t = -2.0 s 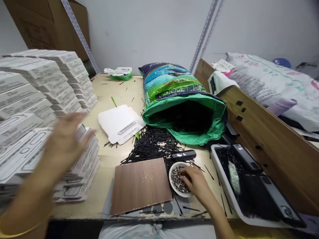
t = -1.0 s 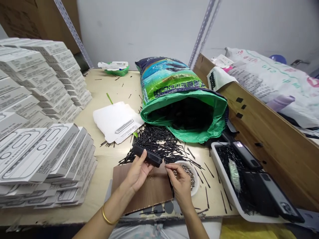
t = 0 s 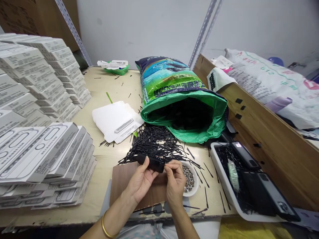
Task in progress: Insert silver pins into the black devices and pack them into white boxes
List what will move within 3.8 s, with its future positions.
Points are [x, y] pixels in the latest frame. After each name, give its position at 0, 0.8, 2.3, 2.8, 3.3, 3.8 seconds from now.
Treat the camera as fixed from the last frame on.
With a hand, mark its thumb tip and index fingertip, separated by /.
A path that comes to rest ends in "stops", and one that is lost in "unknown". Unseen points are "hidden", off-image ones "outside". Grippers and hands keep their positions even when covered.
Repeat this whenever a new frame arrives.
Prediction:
black oblong device: [151, 163] [144, 160] [155, 152] stops
stack of flat white box blanks: [117, 121] [117, 121] [117, 121] [115, 122] [115, 120] [118, 128]
left hand: [149, 158]/[152, 156] [142, 158]/[143, 150] [139, 143]/[138, 139] [133, 133]/[121, 122] [139, 143]/[122, 133] [132, 137]/[122, 122]
right hand: [167, 166]/[166, 169] [163, 172]/[165, 167] [138, 130]/[138, 130] [140, 132]/[144, 125] [141, 137]/[143, 126] [140, 138]/[142, 131]

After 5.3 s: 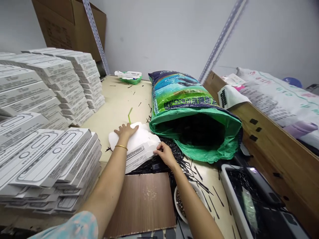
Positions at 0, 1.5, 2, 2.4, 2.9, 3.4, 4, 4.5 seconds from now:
white printed box: [139, 155] [153, 216] [151, 225] [157, 222] [143, 193] [154, 177] [158, 173] [156, 184]
stack of flat white box blanks: [134, 143] [135, 149] stops
left hand: [139, 126]/[129, 126] [163, 193]/[159, 170] [163, 201]/[150, 172] [157, 204]/[152, 172] [151, 191]/[145, 173] [159, 185]/[153, 165] [159, 185]/[154, 160] [157, 191]/[157, 172]
right hand: [154, 152]/[158, 150] [165, 179]/[161, 180] [164, 176]/[164, 179] [172, 185]/[172, 184] [162, 169]/[161, 160] [168, 160]/[165, 162] [179, 163]/[185, 151] [161, 173]/[160, 173]

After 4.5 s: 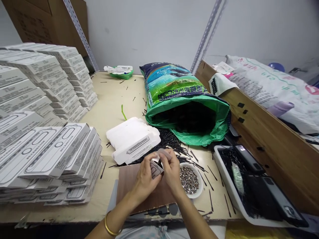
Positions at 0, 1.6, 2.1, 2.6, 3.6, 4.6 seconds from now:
black oblong device: hidden hidden hidden hidden [178, 123] [154, 161]
white printed box: [156, 167] hidden [1, 156] hidden hidden hidden
right hand: [159, 157]/[159, 157] [172, 160]/[170, 157] [177, 156]/[175, 154] [191, 159]/[189, 157] [186, 174]/[183, 175] [178, 171]/[177, 170]

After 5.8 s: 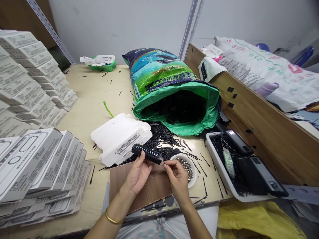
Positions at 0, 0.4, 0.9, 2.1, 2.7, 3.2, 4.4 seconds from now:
black oblong device: [147, 154] [144, 161] [143, 162] [151, 157] [150, 158] [148, 157] [151, 160]
left hand: [144, 152]/[148, 147] [143, 154]/[146, 153] [142, 153]/[150, 151] [148, 152]/[149, 148] [149, 152]/[151, 151] [148, 152]/[151, 149] [151, 158]/[153, 157]
right hand: [166, 165]/[165, 164] [178, 166]/[176, 164] [180, 168]/[178, 167] [171, 170]/[169, 171] [170, 168]/[168, 172] [167, 167]/[165, 167] [172, 170]/[169, 172]

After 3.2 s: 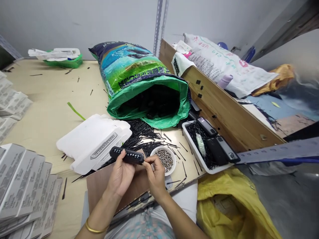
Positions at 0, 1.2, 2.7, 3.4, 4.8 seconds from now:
black oblong device: [127, 156] [130, 158] hidden [126, 158] [140, 164]
small silver pin: [143, 163] [148, 163] hidden [139, 173] hidden
left hand: [126, 151]/[129, 148] [130, 157]/[132, 155] unknown
right hand: [146, 162]/[146, 162] [152, 163]/[149, 166] [155, 166]/[154, 166] [156, 155]/[155, 155] [153, 144]/[154, 147]

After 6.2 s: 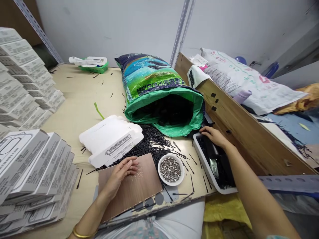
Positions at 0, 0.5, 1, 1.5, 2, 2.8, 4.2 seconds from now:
small silver pin: hidden hidden hidden hidden [176, 160] [155, 170] hidden
left hand: [132, 161]/[136, 159] [128, 154]/[129, 149] [120, 145]/[117, 140] [127, 142]/[126, 133] [162, 124]/[162, 120] [133, 156]/[135, 154] [117, 153]/[114, 140]
right hand: [201, 132]/[200, 132] [196, 135]/[194, 133] [172, 169]/[172, 172] [172, 168]/[171, 171] [177, 162]/[175, 163] [158, 172]/[156, 173] [134, 144]/[136, 142]

